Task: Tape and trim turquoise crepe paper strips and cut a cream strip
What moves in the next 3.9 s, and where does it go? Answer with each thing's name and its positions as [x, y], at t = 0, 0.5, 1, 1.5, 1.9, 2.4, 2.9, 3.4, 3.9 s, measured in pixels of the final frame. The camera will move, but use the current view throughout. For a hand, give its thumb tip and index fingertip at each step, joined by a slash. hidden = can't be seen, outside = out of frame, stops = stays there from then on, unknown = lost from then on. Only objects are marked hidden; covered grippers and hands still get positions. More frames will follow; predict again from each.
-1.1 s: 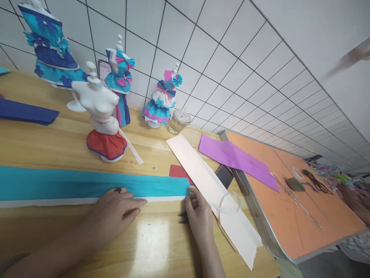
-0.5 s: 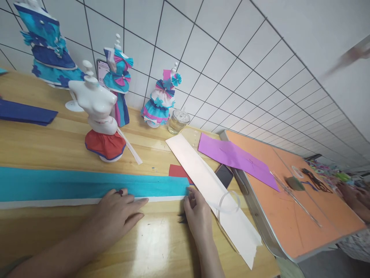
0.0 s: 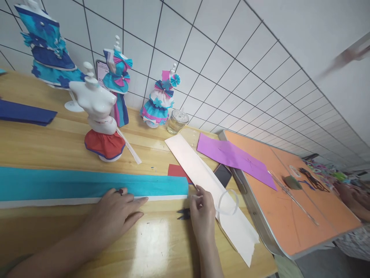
left hand: [140, 210]/[149, 201] [140, 210]/[149, 201] [139, 210]/[148, 200] [141, 213]/[148, 201] [143, 222]/[147, 201] [144, 223]/[145, 202] [143, 221]/[144, 206] stops
right hand: [195, 198]/[195, 187] [189, 214]/[183, 198] [191, 212]/[186, 198] [190, 213]/[184, 198] [166, 222]/[157, 204] [170, 218]/[164, 199] [184, 215]/[178, 198] [186, 214]/[180, 202] [186, 212]/[181, 200]

